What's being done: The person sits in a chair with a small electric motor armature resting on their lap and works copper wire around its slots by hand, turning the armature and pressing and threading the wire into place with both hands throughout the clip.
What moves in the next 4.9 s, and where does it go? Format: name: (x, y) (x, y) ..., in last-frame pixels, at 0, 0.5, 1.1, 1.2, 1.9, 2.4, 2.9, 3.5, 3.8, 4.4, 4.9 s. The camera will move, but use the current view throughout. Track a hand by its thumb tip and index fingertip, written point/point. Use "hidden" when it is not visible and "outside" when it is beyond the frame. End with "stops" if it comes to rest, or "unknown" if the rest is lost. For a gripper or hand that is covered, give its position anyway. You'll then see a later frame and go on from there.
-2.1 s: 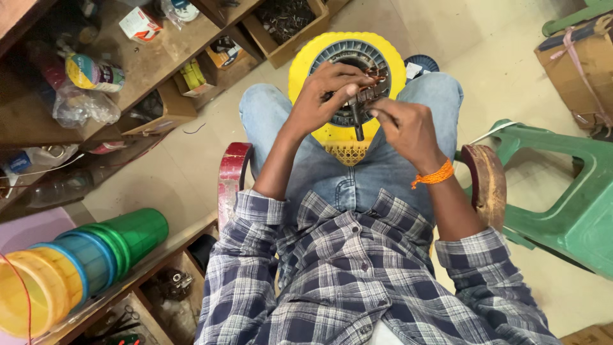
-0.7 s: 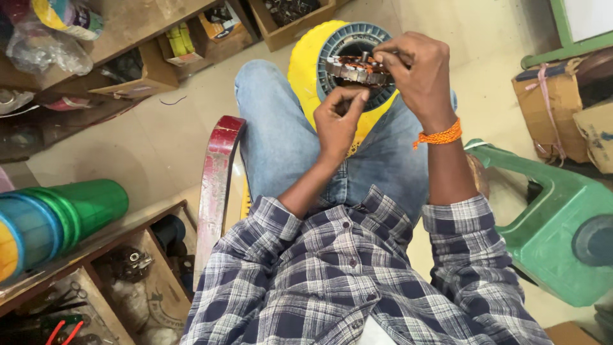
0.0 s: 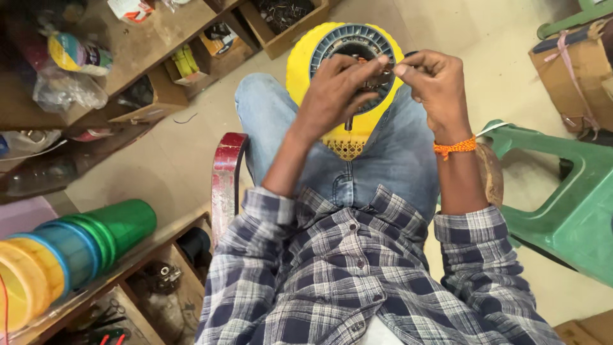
thin dark wire-guiding tool: (414, 69) (388, 98) (412, 124) (417, 110) (406, 54) (396, 93) (376, 117) (384, 69) (388, 53) (406, 60) (384, 94)
left hand: (377, 100)/(383, 57) (367, 99)/(372, 53) (364, 106)/(363, 103) (369, 104)/(362, 105) (366, 94)/(362, 96) (372, 97)/(371, 53) (359, 107)/(366, 95) (360, 92)/(358, 93) (369, 95)/(367, 94) (368, 96)/(362, 73) (365, 95)/(370, 52)
right hand: (397, 69)/(399, 70) (374, 98)/(379, 92) (391, 120)/(395, 116) (398, 106)/(403, 103) (392, 55)/(396, 55) (382, 96)/(387, 91) (362, 112)/(367, 110) (368, 65)/(377, 64) (374, 54)/(382, 52) (388, 63)/(392, 61) (372, 92)/(376, 88)

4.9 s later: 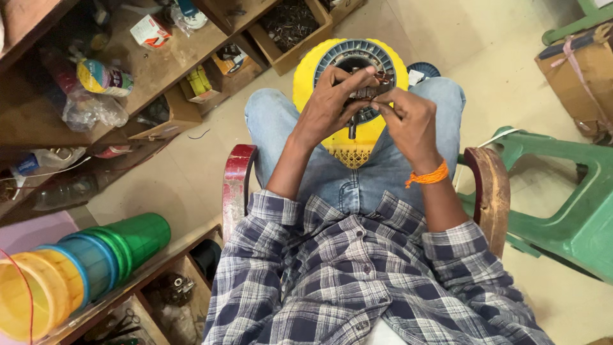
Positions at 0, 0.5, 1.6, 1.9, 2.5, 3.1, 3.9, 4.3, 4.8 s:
thin dark wire-guiding tool: (388, 104) (390, 121) (399, 57) (399, 56) (429, 90) (382, 119) (396, 96) (391, 65) (404, 63)
left hand: (369, 106)/(371, 66) (368, 104)/(375, 94) (369, 98)/(371, 101) (367, 100)/(369, 102) (374, 107)/(371, 56) (361, 106)/(375, 91) (364, 111)/(361, 112) (371, 101)/(370, 103) (369, 103)/(363, 103)
right hand: (376, 103)/(380, 99) (376, 118)/(380, 114) (382, 57)/(385, 58) (385, 56)/(388, 56) (414, 92)/(415, 89) (366, 114)/(367, 110) (379, 94)/(386, 90) (377, 67)/(381, 66) (390, 63)/(394, 62)

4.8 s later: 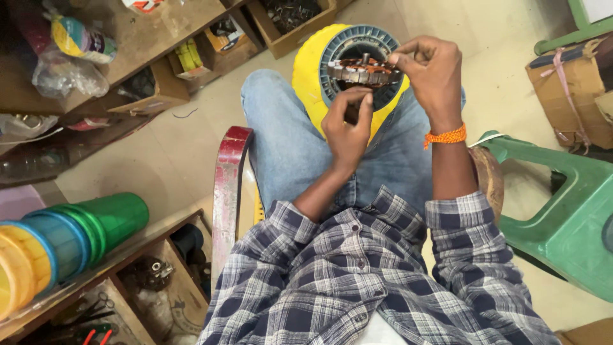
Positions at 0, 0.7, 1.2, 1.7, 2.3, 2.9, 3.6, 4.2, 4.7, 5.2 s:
thin dark wire-guiding tool: (408, 57) (398, 97) (390, 98) (384, 120) (392, 69) (412, 58) (403, 100) (393, 122) (401, 74) (395, 54)
left hand: (370, 94)/(364, 94) (373, 99)/(382, 48) (369, 93)/(376, 55) (367, 102)/(368, 95) (368, 94)/(367, 93) (378, 101)/(365, 95) (374, 94)/(377, 50) (371, 105)/(374, 100) (367, 96)/(364, 96) (371, 88)/(369, 94)
right hand: (394, 56)/(399, 54) (384, 97)/(390, 93) (377, 95)/(382, 93) (372, 112)/(373, 110) (376, 67)/(379, 61) (395, 59)/(399, 59) (387, 100)/(392, 93) (379, 115)/(381, 112) (384, 72)/(391, 68) (380, 54)/(382, 51)

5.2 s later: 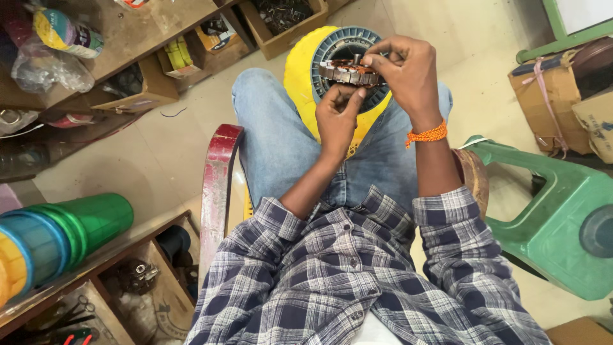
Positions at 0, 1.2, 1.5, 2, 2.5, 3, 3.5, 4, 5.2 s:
thin dark wire-guiding tool: (385, 58) (393, 101) (394, 94) (390, 99) (382, 114) (400, 104) (390, 63) (421, 79) (395, 121)
left hand: (361, 91)/(360, 97) (369, 97)/(373, 64) (370, 95)/(375, 65) (369, 93)/(372, 66) (359, 103)/(369, 94) (358, 103)/(352, 103) (358, 93)/(357, 97) (374, 101)/(381, 60) (356, 110)/(368, 100)
right hand: (370, 57)/(373, 54) (374, 99)/(379, 93) (379, 97)/(386, 93) (375, 98)/(378, 92) (367, 107)/(371, 105) (381, 100)/(385, 94) (375, 61)/(377, 58) (400, 80)/(403, 78) (380, 116)/(383, 114)

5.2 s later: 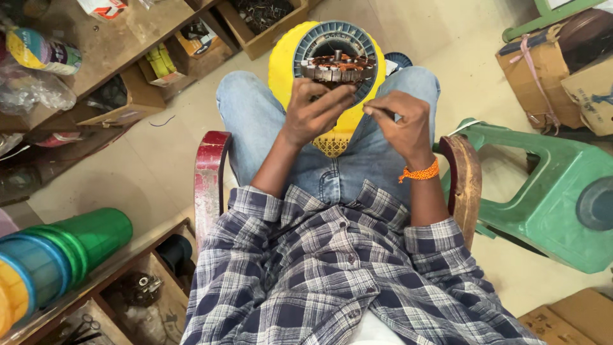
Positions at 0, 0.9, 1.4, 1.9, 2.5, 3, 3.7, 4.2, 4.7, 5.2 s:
thin dark wire-guiding tool: (384, 112) (380, 51) (405, 43) (423, 78) (369, 107) (375, 111) (376, 67) (381, 48) (386, 87) (370, 104)
left hand: (344, 104)/(355, 94) (347, 95)/(347, 95) (353, 86)/(354, 88) (354, 94)/(359, 45) (353, 90)/(364, 62) (345, 100)/(355, 93) (343, 87)/(338, 93) (350, 86)/(344, 89) (354, 92)/(353, 49) (353, 87)/(353, 58)
right hand: (368, 109)/(371, 106) (362, 48)/(364, 45) (388, 44)/(391, 42) (404, 78)/(404, 77) (354, 107)/(358, 102) (360, 104)/(361, 101) (360, 66)/(367, 63) (367, 48)/(371, 48) (371, 90)/(375, 85) (356, 99)/(358, 98)

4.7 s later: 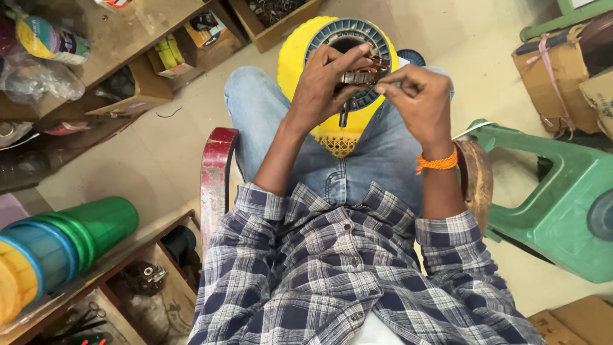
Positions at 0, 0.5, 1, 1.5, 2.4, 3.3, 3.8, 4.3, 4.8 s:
thin dark wire-guiding tool: (397, 85) (380, 102) (394, 121) (386, 55) (399, 87) (397, 109) (385, 46) (415, 54) (396, 92)
left hand: (364, 90)/(365, 46) (363, 85)/(365, 55) (358, 96)/(359, 91) (357, 86)/(353, 89) (368, 91)/(368, 39) (362, 91)/(356, 91) (357, 83)/(353, 91) (367, 86)/(360, 61) (366, 86)/(371, 53)
right hand: (382, 88)/(387, 83) (366, 97)/(368, 96) (376, 118)/(378, 111) (369, 54)/(373, 49) (383, 89)/(388, 87) (382, 104)/(382, 98) (368, 47)/(372, 41) (397, 57)/(399, 55) (380, 93)/(381, 86)

